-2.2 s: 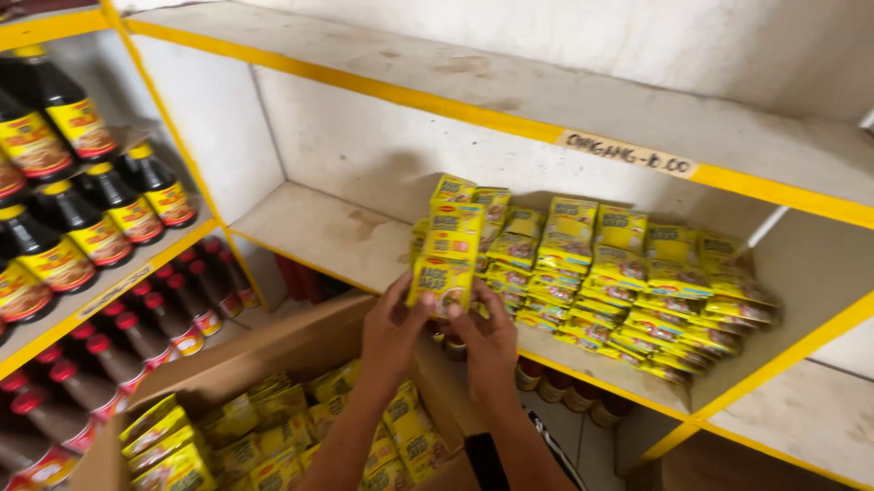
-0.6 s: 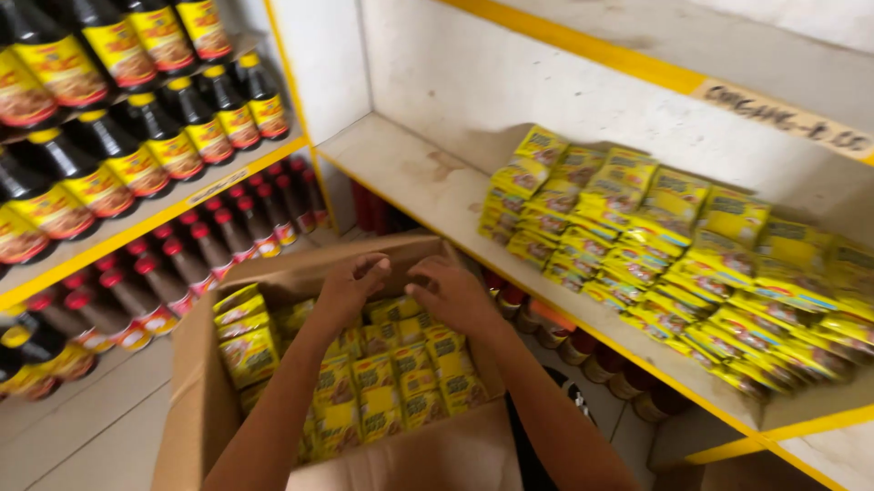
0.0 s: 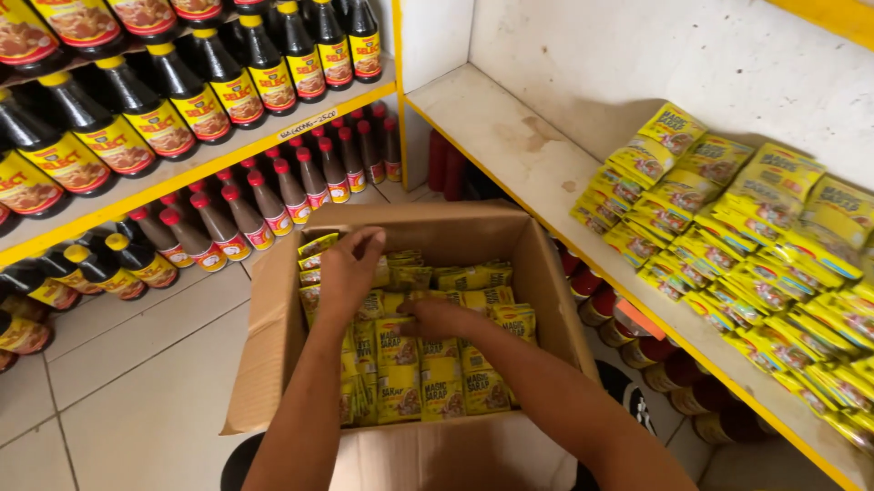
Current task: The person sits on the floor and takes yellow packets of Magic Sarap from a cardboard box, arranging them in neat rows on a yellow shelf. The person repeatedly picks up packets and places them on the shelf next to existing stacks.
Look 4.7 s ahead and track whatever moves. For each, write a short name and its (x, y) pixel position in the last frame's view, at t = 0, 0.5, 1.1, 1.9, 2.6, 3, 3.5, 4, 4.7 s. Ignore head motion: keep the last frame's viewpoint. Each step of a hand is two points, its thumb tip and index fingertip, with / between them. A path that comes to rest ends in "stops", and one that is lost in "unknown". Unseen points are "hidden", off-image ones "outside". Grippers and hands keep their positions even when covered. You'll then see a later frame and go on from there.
yellow Magic Sarap packet strip: hidden hidden hidden (394, 223) (411, 190) (593, 142) (683, 157) (674, 147) (687, 159)
left hand: (382, 239)/(379, 233) (381, 246)/(377, 241) (426, 281)/(425, 274) (397, 241)/(407, 250) (419, 244)/(394, 212) (577, 182)/(566, 154) (673, 169)/(663, 154) (665, 163)/(648, 150) (401, 243)/(402, 237)
right hand: (395, 334)/(399, 310) (411, 296)/(414, 248) (417, 283)/(414, 268) (438, 225)/(444, 220) (437, 229)/(448, 225) (612, 207)/(622, 192) (646, 236)/(697, 205) (624, 250)/(668, 223) (404, 267)/(402, 258)

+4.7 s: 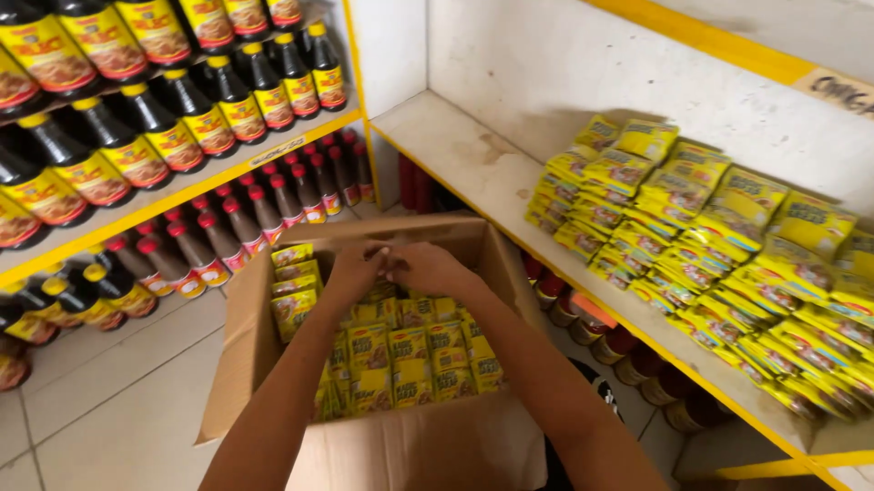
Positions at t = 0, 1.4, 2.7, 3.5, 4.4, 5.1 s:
yellow Magic Sarap packet strip: (411, 366) (394, 316) (442, 144) (619, 109) (608, 115) (608, 115)
left hand: (387, 251)/(388, 246) (367, 258)/(387, 269) (426, 178)/(438, 162) (595, 117)/(599, 111) (570, 124)/(572, 125) (360, 252)/(364, 253)
right hand: (390, 273)/(389, 265) (391, 298)/(391, 274) (465, 189)/(471, 164) (565, 169)/(601, 138) (535, 176)/(550, 161) (357, 311)/(368, 305)

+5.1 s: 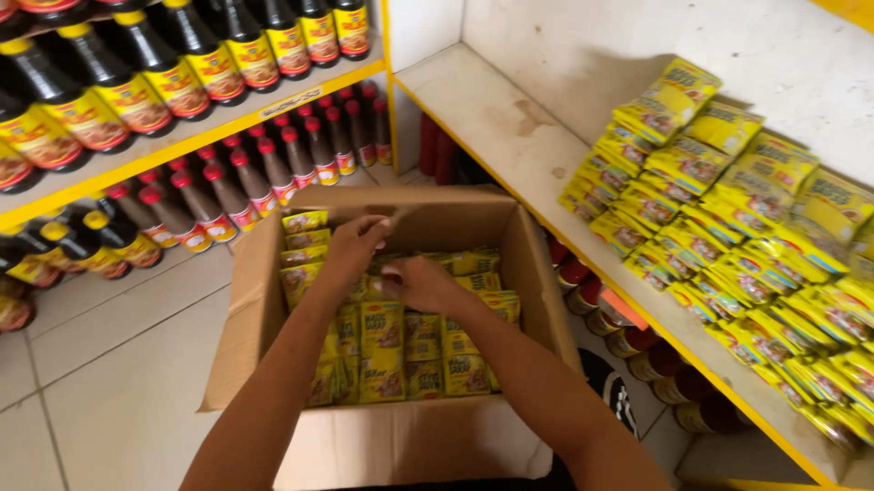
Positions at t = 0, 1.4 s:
yellow Magic Sarap packet strip: (381, 351) (404, 247)
left hand: (386, 224)/(389, 225) (390, 250)/(395, 240)
right hand: (380, 286)/(390, 280) (426, 206)/(430, 198)

